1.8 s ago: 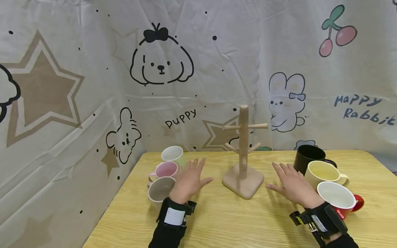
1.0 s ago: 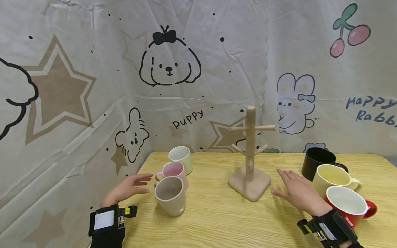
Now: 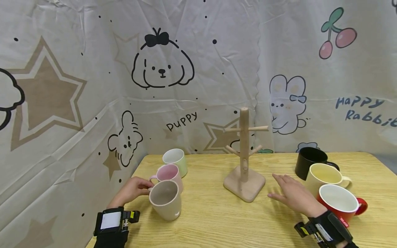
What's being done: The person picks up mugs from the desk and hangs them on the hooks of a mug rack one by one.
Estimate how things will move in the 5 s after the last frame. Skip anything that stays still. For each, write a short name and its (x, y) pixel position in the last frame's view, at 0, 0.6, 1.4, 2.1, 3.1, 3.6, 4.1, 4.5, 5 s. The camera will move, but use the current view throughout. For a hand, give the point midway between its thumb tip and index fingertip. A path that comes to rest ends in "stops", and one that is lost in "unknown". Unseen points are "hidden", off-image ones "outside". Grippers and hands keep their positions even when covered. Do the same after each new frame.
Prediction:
beige mug: (166, 200) (177, 202) (206, 197) (247, 200) (243, 200) (247, 200) (250, 193) (261, 181) (263, 179)
left hand: (153, 188) (158, 192) (187, 181) (223, 179) (220, 177) (223, 176) (219, 172) (204, 170) (199, 169)
right hand: (263, 183) (262, 181) (262, 178) (265, 176) (245, 185) (241, 188) (246, 181) (258, 172) (259, 170)

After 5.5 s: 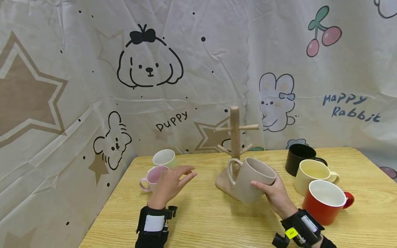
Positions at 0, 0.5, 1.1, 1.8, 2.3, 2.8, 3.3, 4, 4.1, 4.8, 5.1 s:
beige mug: (253, 180) (251, 178) (250, 179) (250, 178) (250, 177) (249, 176) (237, 180) stops
right hand: (249, 170) (250, 171) (250, 174) (252, 173) (254, 172) (255, 171) (265, 161) (292, 146) (291, 146) (274, 172) (271, 161)

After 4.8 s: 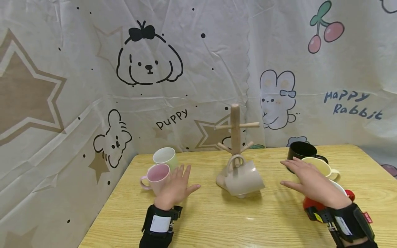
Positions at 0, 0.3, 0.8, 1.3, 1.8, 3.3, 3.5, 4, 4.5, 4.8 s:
beige mug: (243, 178) (243, 178) (243, 178) (243, 178) (243, 178) (220, 171) (219, 168) (218, 167) stops
right hand: (274, 171) (271, 159) (236, 107) (225, 114) (227, 115) (232, 115) (231, 116) (231, 116) (230, 117) (237, 100)

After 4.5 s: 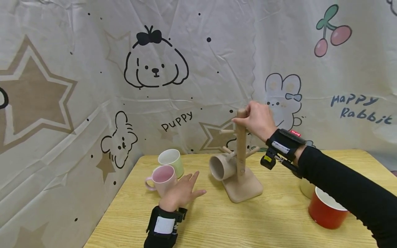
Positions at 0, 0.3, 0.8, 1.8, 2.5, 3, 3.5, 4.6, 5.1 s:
pink mug: (164, 180) (164, 180) (164, 180) (164, 180) (164, 180) (164, 180) (164, 180) (170, 180) (187, 175)
left hand: (198, 179) (197, 178) (197, 176) (199, 175) (201, 179) (180, 171) (143, 176) (152, 176) (161, 170)
right hand: (235, 119) (242, 103) (279, 140) (264, 177) (266, 182) stops

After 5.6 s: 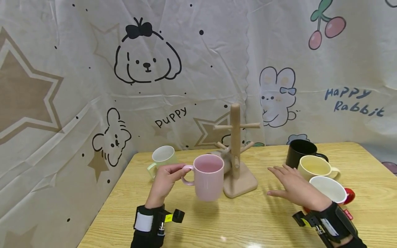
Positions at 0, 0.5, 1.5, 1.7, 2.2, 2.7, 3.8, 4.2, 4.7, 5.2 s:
pink mug: (208, 178) (250, 177) (260, 185) (260, 187) (259, 190) (266, 184) (253, 181) (252, 182) (249, 175) (246, 176)
left hand: (186, 165) (220, 164) (231, 171) (231, 172) (232, 175) (208, 163) (195, 159) stops
right hand: (260, 178) (263, 176) (268, 157) (257, 167) (248, 174) (257, 169) (249, 172) (248, 173) (246, 169) (243, 171)

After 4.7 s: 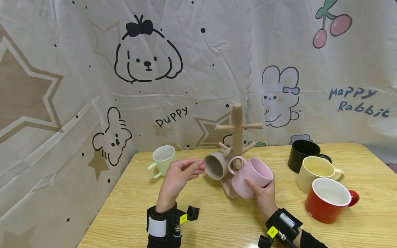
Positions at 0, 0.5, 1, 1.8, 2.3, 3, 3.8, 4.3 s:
pink mug: (251, 177) (248, 178) (246, 178) (242, 180) stops
left hand: (199, 161) (199, 160) (200, 160) (192, 159) (190, 158) (200, 175) (196, 175) (197, 176)
right hand: (248, 170) (245, 172) (244, 172) (291, 149) (287, 143) (271, 175) (262, 130) (227, 114)

